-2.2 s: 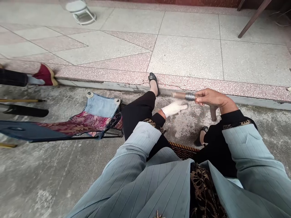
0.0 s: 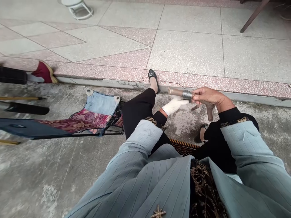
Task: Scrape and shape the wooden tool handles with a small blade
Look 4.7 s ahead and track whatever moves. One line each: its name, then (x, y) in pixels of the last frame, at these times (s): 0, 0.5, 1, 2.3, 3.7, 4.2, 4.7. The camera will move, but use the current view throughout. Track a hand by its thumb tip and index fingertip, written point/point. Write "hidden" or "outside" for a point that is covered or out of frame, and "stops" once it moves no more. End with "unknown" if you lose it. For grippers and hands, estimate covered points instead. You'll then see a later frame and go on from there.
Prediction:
forked wooden handle wound with silver thread: (193, 96) (196, 94) (197, 99) (197, 107) (195, 93) (197, 100) (194, 95)
straight reddish-brown wooden handle: (195, 108) (186, 111) (178, 114) (178, 115) hidden (185, 120) (190, 110)
left hand: (189, 100)/(190, 102) (190, 104)/(187, 106) (191, 103)/(189, 105) (189, 108)/(186, 110) (190, 101)/(188, 105) (187, 108)/(188, 109) (181, 103)/(182, 104)
right hand: (192, 100)/(193, 100) (196, 98)/(196, 98) (195, 104)/(195, 104) (198, 109)/(201, 109) (190, 95)/(194, 99) (198, 103)/(201, 103) (193, 99)/(192, 100)

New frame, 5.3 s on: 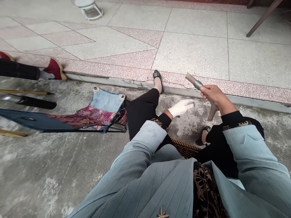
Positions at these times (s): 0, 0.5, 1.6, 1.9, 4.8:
forked wooden handle wound with silver thread: (202, 89) (195, 112) (202, 90) (198, 108) (178, 100)
straight reddish-brown wooden handle: hidden hidden hidden (180, 112) (200, 107)
left hand: (195, 104)/(196, 107) (193, 106)/(192, 107) (194, 103)/(191, 106) (193, 107)/(191, 108) (179, 86)/(182, 90)
right hand: (197, 89)/(200, 92) (197, 115)/(196, 114) (199, 91)/(202, 95) (200, 109)/(202, 110) (189, 98)/(191, 98)

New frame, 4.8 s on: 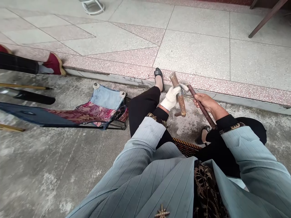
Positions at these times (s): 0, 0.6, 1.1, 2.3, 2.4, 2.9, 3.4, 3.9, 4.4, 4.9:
forked wooden handle wound with silver thread: (180, 98) (184, 112) hidden (185, 114) (186, 114) (186, 115) (185, 110) (184, 107) (182, 103) (187, 108)
straight reddish-brown wooden handle: (201, 106) (208, 101) (196, 96) (198, 100) (198, 100) (199, 102) (201, 96) (216, 97) (207, 98) (210, 93)
left hand: (181, 85)/(184, 88) (186, 98)/(185, 99) unknown
right hand: (191, 96)/(192, 97) (198, 92)/(201, 93) (190, 96)/(193, 99) (189, 100)/(194, 104) (189, 100)/(194, 104) (193, 106)/(195, 107) (198, 98)/(198, 101) (201, 97)/(204, 96) (199, 100)/(201, 102) (203, 94)/(203, 95)

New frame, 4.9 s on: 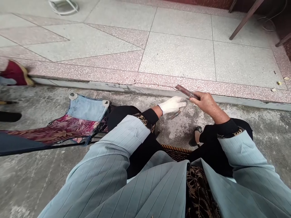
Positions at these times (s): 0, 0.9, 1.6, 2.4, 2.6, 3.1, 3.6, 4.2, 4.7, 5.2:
forked wooden handle wound with silver thread: (176, 114) hidden hidden (167, 102) (167, 105) (166, 112) (166, 119) (168, 124) (170, 119) (172, 118)
straight reddish-brown wooden handle: (196, 97) (200, 102) (206, 101) (202, 100) (205, 104) (204, 101) (197, 117) (203, 102) (204, 110) (201, 106)
left hand: (188, 105)/(186, 108) (186, 105)/(184, 107) (185, 111)/(183, 114) (189, 110)/(187, 114) (187, 113)/(183, 116) (190, 110)/(188, 114) (187, 114)/(185, 115) (187, 113)/(185, 116) (188, 109)/(185, 110) (193, 108)/(192, 109)
right hand: (190, 99)/(191, 100) (193, 107)/(193, 108) (195, 101)/(197, 102) (193, 102)/(193, 103) (194, 105)/(194, 105) (197, 102)/(197, 106) (193, 121)/(192, 122) (195, 103)/(198, 106) (192, 113)/(194, 112) (196, 110)/(194, 110)

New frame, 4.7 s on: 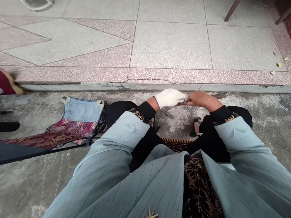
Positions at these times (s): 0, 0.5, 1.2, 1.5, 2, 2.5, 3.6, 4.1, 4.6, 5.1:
forked wooden handle wound with silver thread: (166, 113) (167, 112) (168, 115) (169, 111) (172, 112) (169, 120) (170, 120) (171, 123) stops
straight reddish-brown wooden handle: (200, 100) (196, 97) (202, 101) (196, 101) (196, 92) (206, 94) (205, 92) (195, 95) (201, 89) (198, 100)
left hand: (183, 101)/(181, 103) (188, 100)/(188, 100) (185, 103)/(183, 105) (187, 98)/(188, 100) (191, 97)/(188, 103) (183, 101)/(181, 102) (189, 103)/(186, 107) (186, 96)/(185, 97) (190, 100)/(187, 105) (184, 99)/(182, 101)
right hand: (188, 105)/(190, 104) (191, 101)/(189, 101) (191, 106)/(192, 107) (191, 107)/(188, 108) (189, 92)/(194, 97) (193, 97)/(195, 97) (193, 92)/(194, 92) (188, 98)/(184, 98) (192, 88)/(193, 89) (189, 105)/(190, 108)

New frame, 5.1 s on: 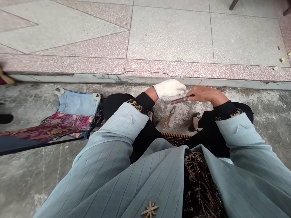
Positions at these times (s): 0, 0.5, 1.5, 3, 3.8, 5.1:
forked wooden handle wound with silver thread: (169, 117) (180, 121) (180, 121) (181, 110) (178, 106) hidden
straight reddish-brown wooden handle: (197, 95) (202, 81) (198, 82) (198, 98) (198, 100) (197, 90)
left hand: (183, 93)/(181, 95) (190, 97)/(187, 102) (191, 96)/(187, 101) (179, 97)/(176, 99) (182, 100)/(180, 101) (188, 97)/(186, 101)
right hand: (188, 100)/(189, 103) (195, 81)/(196, 84) (192, 83)/(195, 88) (187, 105)/(190, 107) (187, 108)/(189, 109) (191, 95)/(188, 96)

